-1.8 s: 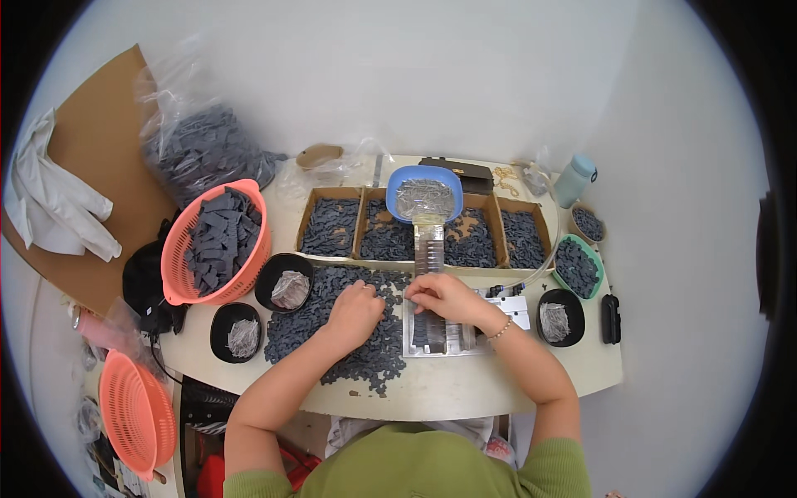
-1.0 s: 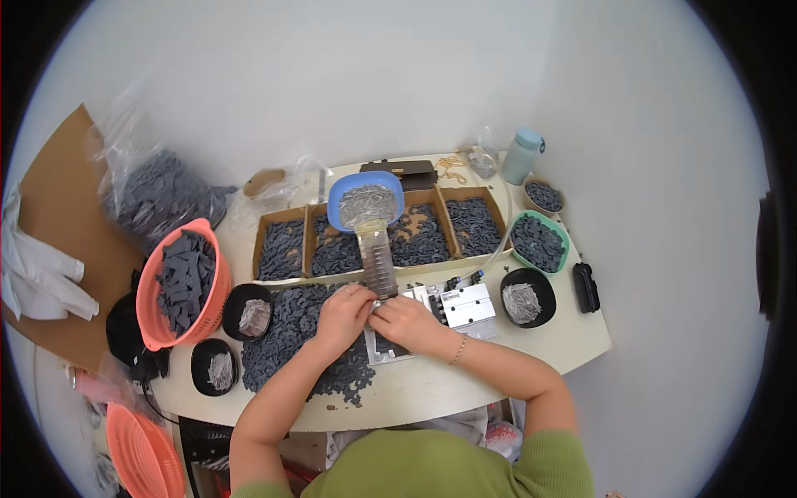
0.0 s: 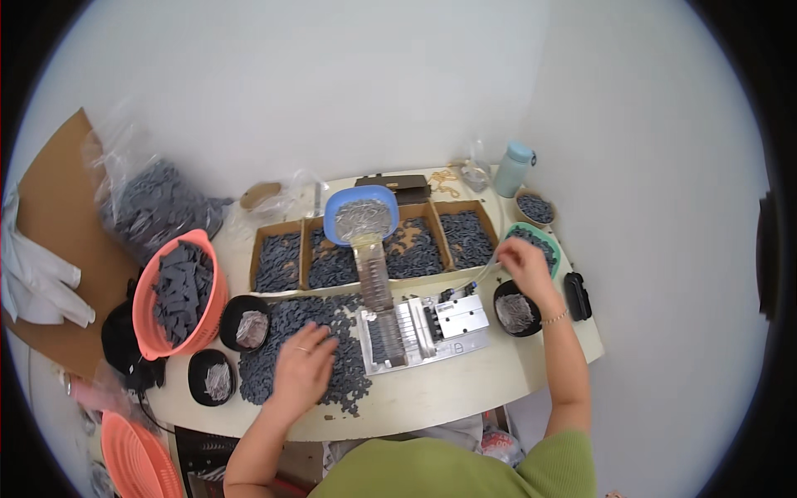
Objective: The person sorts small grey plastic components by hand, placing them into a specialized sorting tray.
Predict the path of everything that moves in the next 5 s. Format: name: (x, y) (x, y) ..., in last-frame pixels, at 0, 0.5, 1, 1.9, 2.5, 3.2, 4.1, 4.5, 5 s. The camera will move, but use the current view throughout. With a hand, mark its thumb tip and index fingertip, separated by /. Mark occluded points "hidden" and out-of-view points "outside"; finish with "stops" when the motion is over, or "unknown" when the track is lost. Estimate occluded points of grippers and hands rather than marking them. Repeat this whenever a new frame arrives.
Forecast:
left hand: (325, 360)/(329, 344) (218, 376)/(215, 373) (216, 365)/(215, 363) (357, 362)/(365, 348) (246, 334)/(244, 330) (358, 346)/(358, 341) (399, 379)/(390, 351) (393, 362)/(377, 328) (400, 374)/(385, 337)
right hand: (499, 261)/(496, 258) (377, 329)/(378, 320) (488, 296)/(486, 289) (404, 346)/(407, 341) (397, 262)/(397, 260) (383, 229)/(385, 225) (392, 330)/(393, 326) (408, 337)/(393, 323) (409, 336)/(392, 318)

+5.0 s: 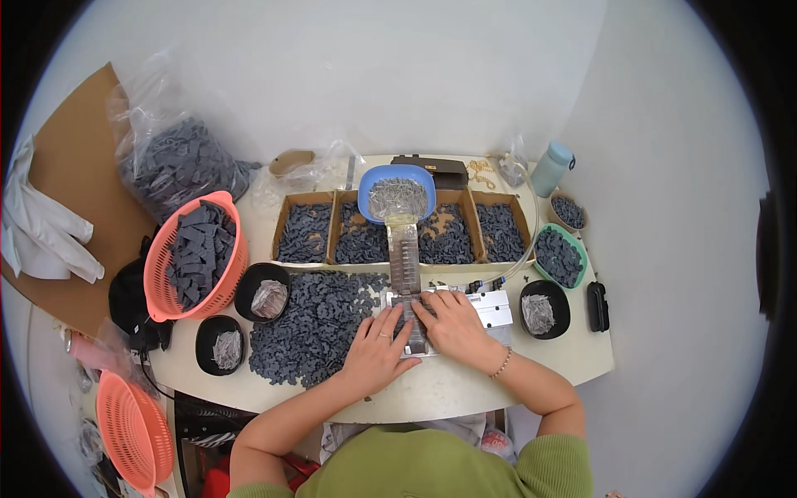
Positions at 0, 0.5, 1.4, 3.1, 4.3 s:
hinged ribbed tray lid: (403, 255) (403, 255) (403, 255) (409, 319) (405, 255)
left hand: (417, 361)/(407, 321) (406, 354)/(409, 324) (408, 356)/(397, 308) (370, 352)/(369, 326) (227, 222)/(226, 218)
right hand: (432, 323)/(418, 303) (447, 295)/(433, 283) (412, 226)/(414, 219) (409, 379)/(401, 359) (503, 233)/(502, 232)

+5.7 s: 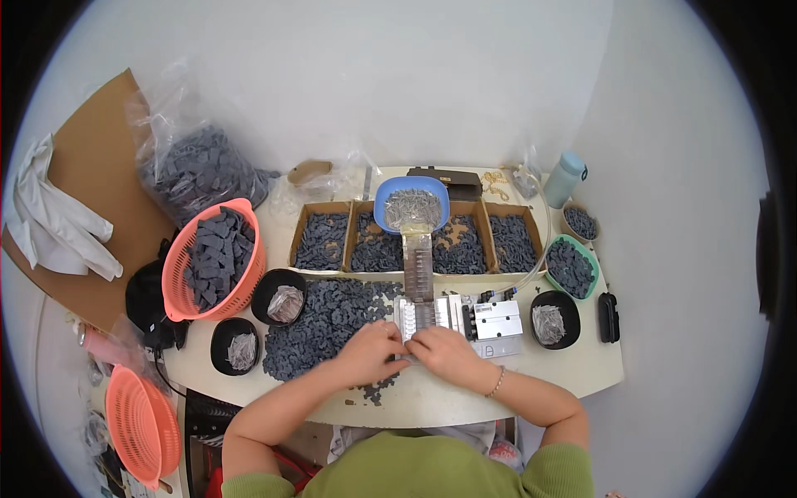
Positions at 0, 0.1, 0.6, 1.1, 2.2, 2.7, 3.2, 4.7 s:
left hand: (403, 366)/(401, 357) (384, 320)/(385, 314) (374, 251)/(374, 250) (406, 362)/(415, 346) (406, 335)/(407, 329) (407, 355)/(404, 345) (366, 304)/(365, 303) (360, 301)/(360, 298)
right hand: (421, 357)/(415, 346) (422, 364)/(413, 348) (461, 263)/(454, 258) (453, 253)/(450, 251) (425, 325)/(419, 319) (386, 296)/(384, 291) (418, 318)/(412, 313) (423, 309)/(415, 300)

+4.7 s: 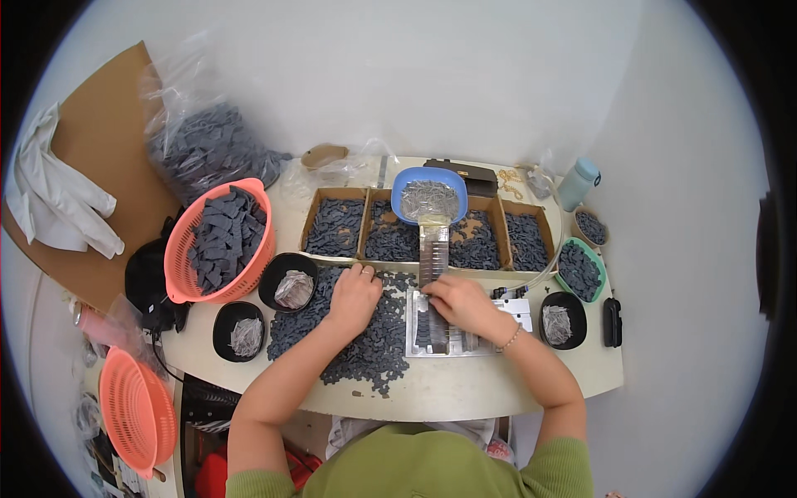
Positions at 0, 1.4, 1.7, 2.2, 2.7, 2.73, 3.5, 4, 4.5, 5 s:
left hand: (372, 290)/(372, 288) (419, 321)/(422, 307) (410, 334)/(410, 320) (244, 330)/(241, 325) (242, 326)/(240, 324) (242, 325)/(240, 323) (416, 346)/(423, 341) (424, 354)/(434, 340) (418, 303)/(417, 294) (417, 310)/(419, 302)
right hand: (436, 302)/(429, 293) (583, 260)/(582, 256) (473, 299)/(467, 289) (436, 309)/(429, 299) (425, 303)/(427, 298) (425, 302)/(427, 297) (442, 319)/(430, 301) (555, 322)/(556, 316) (563, 317)/(563, 315) (464, 331)/(461, 324)

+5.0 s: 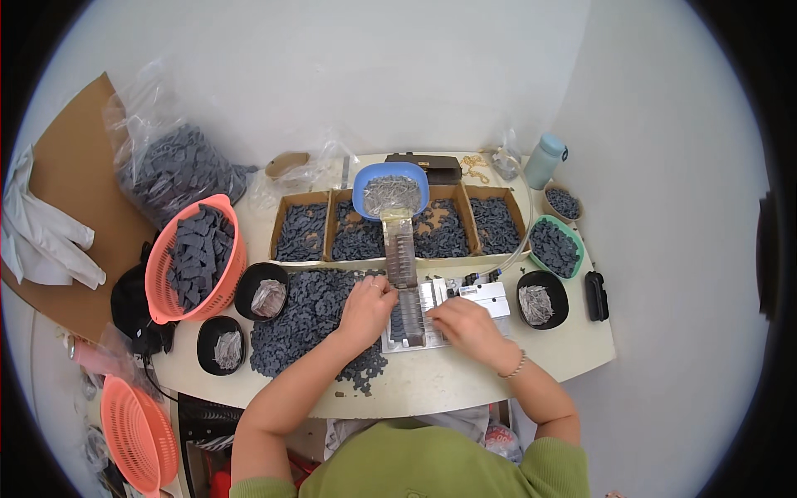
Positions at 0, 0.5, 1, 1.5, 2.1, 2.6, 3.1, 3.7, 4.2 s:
left hand: (392, 305)/(392, 296) (286, 286)/(282, 271) (262, 295)/(260, 292) (258, 298)/(256, 292) (255, 288)/(252, 283) (407, 322)/(409, 316) (408, 322)/(408, 317) (259, 284)/(262, 276) (412, 336)/(399, 296)
right hand: (440, 321)/(435, 314) (431, 337)/(417, 332) (412, 201)/(411, 197) (406, 201)/(404, 199) (403, 197)/(405, 199) (415, 199)/(417, 197) (422, 290)/(423, 285) (414, 302)/(410, 296) (426, 312)/(415, 295)

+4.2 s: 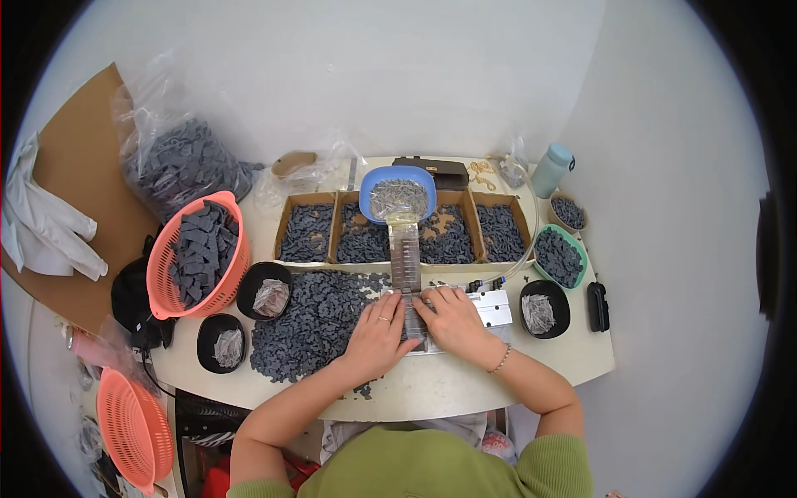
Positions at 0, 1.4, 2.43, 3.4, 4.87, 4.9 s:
hinged ribbed tray lid: (405, 254) (405, 254) (405, 254) (405, 254) (411, 316) (412, 316)
left hand: (413, 341)/(401, 301) (412, 349)/(407, 313) (419, 345)/(399, 309) (402, 340)/(391, 304) (368, 346)/(367, 321) (369, 347)/(369, 322)
right hand: (428, 318)/(418, 300) (437, 323)/(419, 308) (415, 203)/(413, 203) (423, 324)/(416, 320) (414, 380)/(404, 358) (414, 379)/(404, 358)

